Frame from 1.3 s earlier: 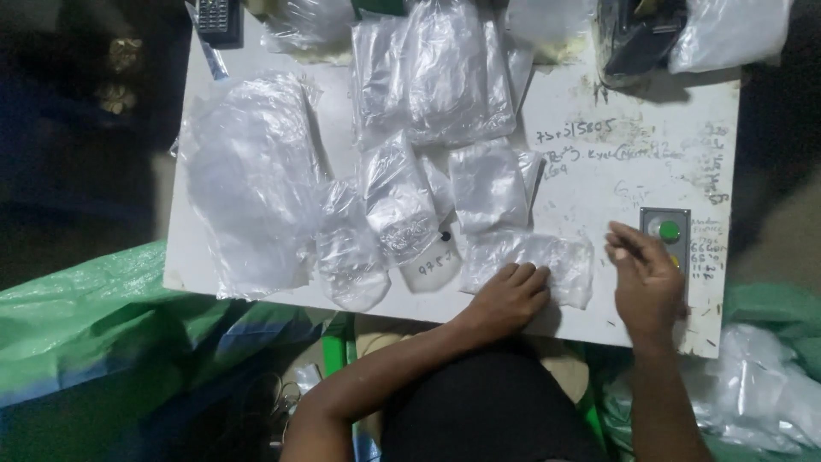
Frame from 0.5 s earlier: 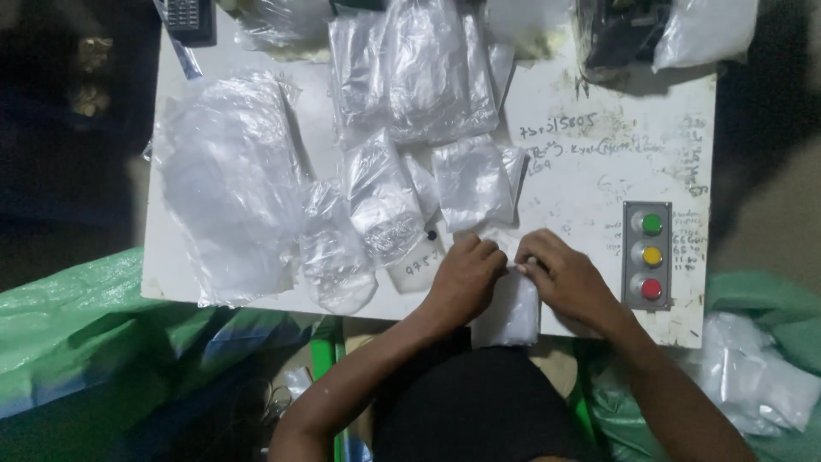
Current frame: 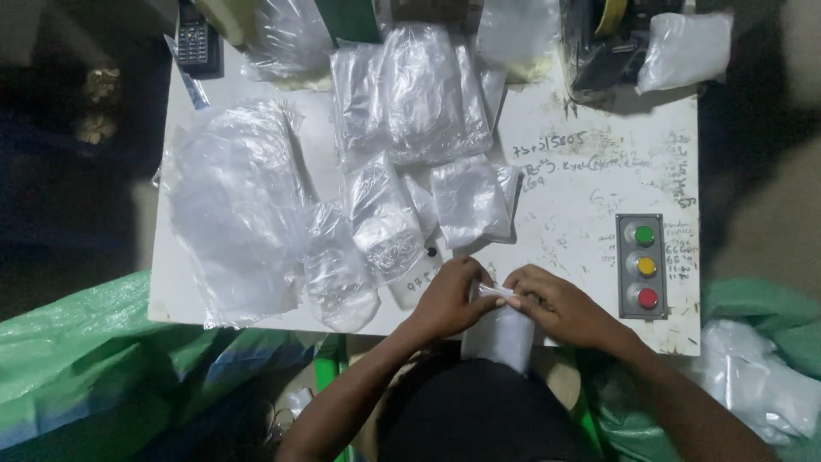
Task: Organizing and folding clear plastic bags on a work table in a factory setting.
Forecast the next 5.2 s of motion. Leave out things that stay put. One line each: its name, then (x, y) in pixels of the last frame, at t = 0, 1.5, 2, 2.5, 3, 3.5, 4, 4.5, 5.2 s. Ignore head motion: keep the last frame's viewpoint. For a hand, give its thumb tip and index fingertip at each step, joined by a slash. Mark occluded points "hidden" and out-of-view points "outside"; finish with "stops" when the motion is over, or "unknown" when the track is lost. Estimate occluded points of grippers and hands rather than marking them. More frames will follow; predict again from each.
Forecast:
packet of clear plastic bags: (499, 327) (463, 280) (485, 318) (401, 232) (399, 216) stops
packet of clear plastic bags: (385, 225) (385, 225) (385, 225) (414, 267) (444, 309) (439, 299) (452, 317) (455, 326) (372, 295)
left hand: (504, 306)/(489, 292) (487, 298)/(483, 291) (460, 300)/(462, 282) (397, 269)/(405, 262) (411, 283)/(404, 258) (420, 293)/(420, 275) (437, 287)/(436, 287) (444, 310)/(432, 304) (371, 305)/(368, 306)
right hand: (506, 304)/(517, 311) (527, 218)/(526, 222) (492, 305)/(490, 277) (471, 274)/(471, 226) (467, 315)/(459, 301) (430, 311)/(414, 277) (447, 288)/(444, 280) (448, 309)/(459, 305) (635, 5)/(621, 33)

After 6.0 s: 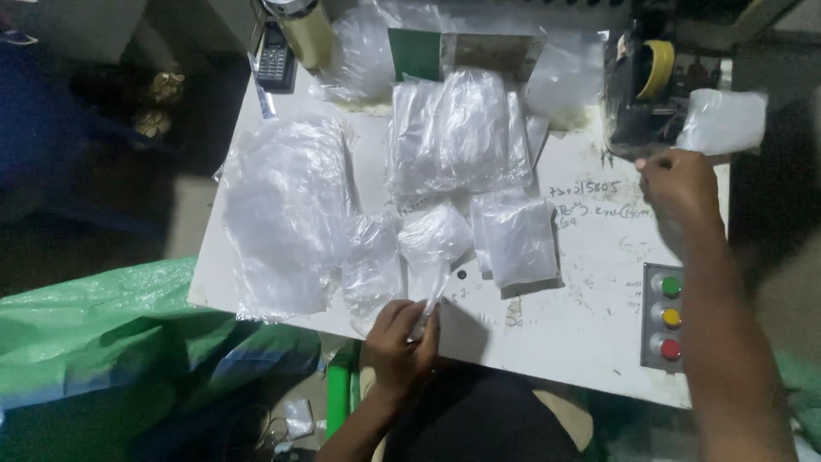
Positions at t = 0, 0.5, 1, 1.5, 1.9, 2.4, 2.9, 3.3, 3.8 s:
packet of clear plastic bags: (428, 305) (477, 312) (520, 238) (532, 296) (519, 327) hidden hidden hidden hidden
stack of folded plastic bag packets: (516, 240) (516, 240) (516, 241) (527, 272) (520, 311) (700, 361) hidden hidden hidden
left hand: (432, 311)/(426, 306) (479, 315)/(480, 314) (503, 262)/(476, 242) (515, 317)/(490, 246) (515, 330)/(506, 288) (542, 316)/(539, 294) (531, 307)/(533, 293) (509, 331)/(504, 325) (348, 166)/(365, 159)
right hand: (637, 164)/(635, 173) (481, 306)/(493, 317) (522, 249)/(553, 222) (515, 309)/(529, 257) (552, 317)/(531, 272) (738, 381)/(745, 358) (776, 391)/(789, 392) (572, 207)/(572, 200) (551, 210)/(551, 205)

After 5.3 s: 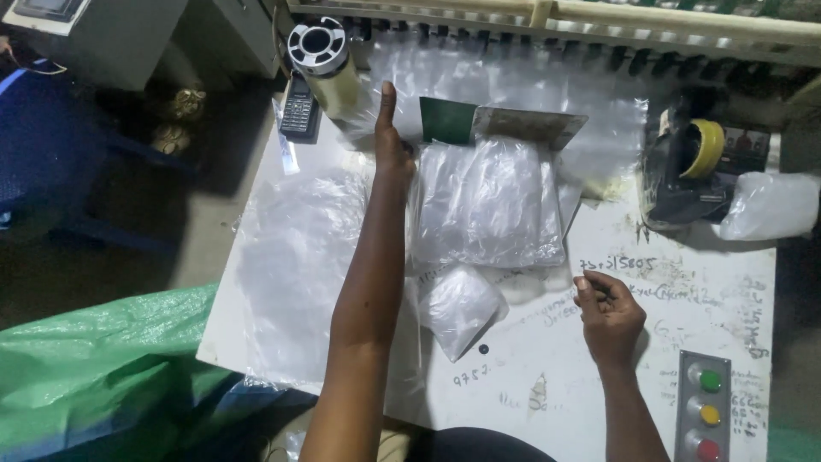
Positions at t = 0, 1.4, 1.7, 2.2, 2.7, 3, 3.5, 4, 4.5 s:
bundle of clear plastic bags: (603, 128) (603, 128) (603, 128) (603, 128) (603, 128) (606, 125) (603, 126) (604, 130) (575, 106)
left hand: (388, 70)/(398, 89) (396, 89)/(399, 109) (399, 89)/(402, 113) (406, 102)/(401, 120) (416, 94)/(390, 122) (387, 107)/(373, 126) (365, 101)/(389, 123) (358, 80)/(397, 94) (408, 89)/(380, 104)
right hand: (584, 283)/(587, 277) (621, 242)/(638, 220) (642, 192)/(639, 188) (613, 161)/(643, 160) (622, 158)/(645, 157) (630, 160)/(646, 157) (634, 158)/(643, 155) (643, 134)/(642, 143) (582, 131)/(619, 127)

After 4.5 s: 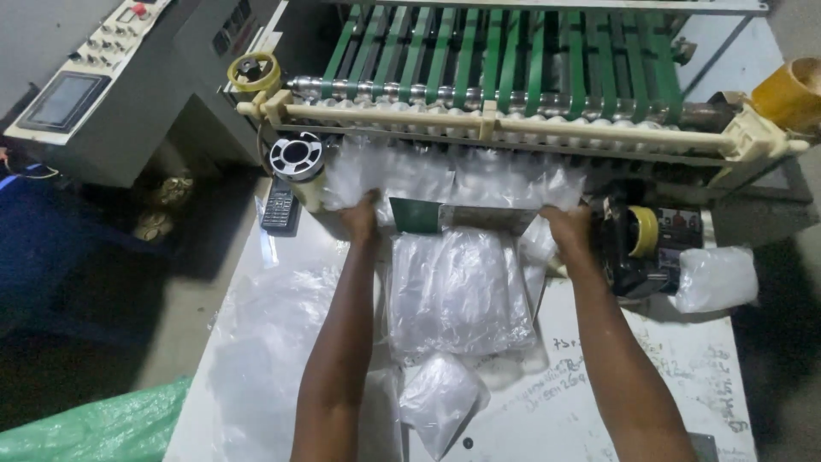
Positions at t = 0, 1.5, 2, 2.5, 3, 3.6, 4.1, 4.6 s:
bundle of clear plastic bags: (385, 177) outside outside outside outside outside outside outside
bundle of clear plastic bags: (532, 186) (588, 342) stops
single clear plastic bag: hidden hidden hidden hidden hidden hidden (292, 452) (542, 458)
left hand: (380, 179)/(356, 192) outside/(480, 448) outside outside outside/(469, 441) (312, 439)/(300, 433) outside (463, 435)/(498, 443)
right hand: (541, 208)/(573, 202) outside outside outside outside/(545, 447) outside outside outside

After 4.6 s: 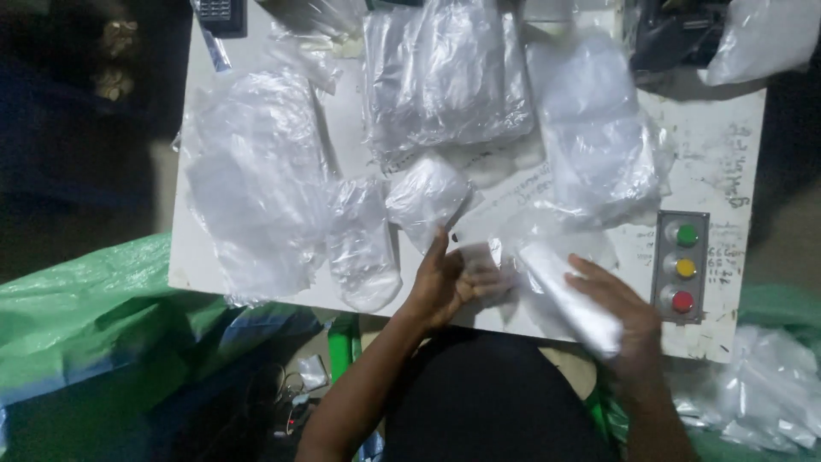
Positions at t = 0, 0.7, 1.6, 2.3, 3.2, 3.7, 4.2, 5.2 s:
bundle of clear plastic bags: (571, 295) (562, 286) (531, 265) (484, 243) (479, 224) (393, 212) (383, 199) (383, 199)
bundle of clear plastic bags: (595, 126) (595, 126) (595, 126) (595, 126) (595, 126) (595, 126) (584, 155) (536, 225)
single clear plastic bag: (532, 250) (509, 228) (516, 249) (465, 234) (475, 220) (396, 212) (383, 199) (383, 199)
left hand: (453, 234)/(489, 246) (486, 256)/(470, 258) (491, 247)/(511, 237) (517, 274)/(516, 272) (521, 288)/(518, 281) (395, 197)/(371, 192) (466, 236)/(435, 201) (508, 248)/(502, 243)
right hand: (590, 319)/(577, 279) (567, 290)/(565, 271) (512, 264)/(525, 234) (517, 256)/(509, 254) (535, 244)/(520, 250) (493, 246)/(480, 219) (572, 154)/(617, 125) (559, 269)/(578, 246)

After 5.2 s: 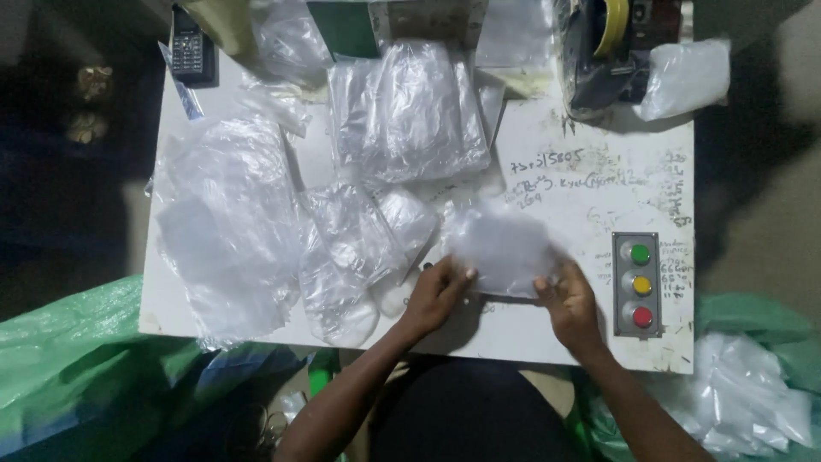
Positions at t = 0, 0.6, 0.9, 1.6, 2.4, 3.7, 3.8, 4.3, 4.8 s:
bundle of clear plastic bags: (503, 250) (497, 270) (486, 285) (475, 301) (537, 291) (526, 282) (534, 270) (491, 258) (407, 232)
single clear plastic bag: hidden hidden hidden (234, 287) (485, 270) (522, 266) (515, 248) (478, 252) (402, 225)
left hand: (478, 274)/(473, 269) (493, 268)/(474, 259) (472, 281)/(459, 272) (223, 308)/(229, 307) (463, 275)/(452, 259) (488, 275)/(505, 261) (495, 281)/(509, 269) (518, 306)/(516, 306) (451, 288)/(451, 266)
right hand: (528, 292)/(544, 268) (491, 284)/(498, 260) (493, 299)/(492, 283) (476, 306)/(474, 275) (545, 308)/(533, 285) (521, 289)/(511, 267) (525, 276)/(524, 254) (510, 268)/(510, 270) (449, 223)/(440, 234)

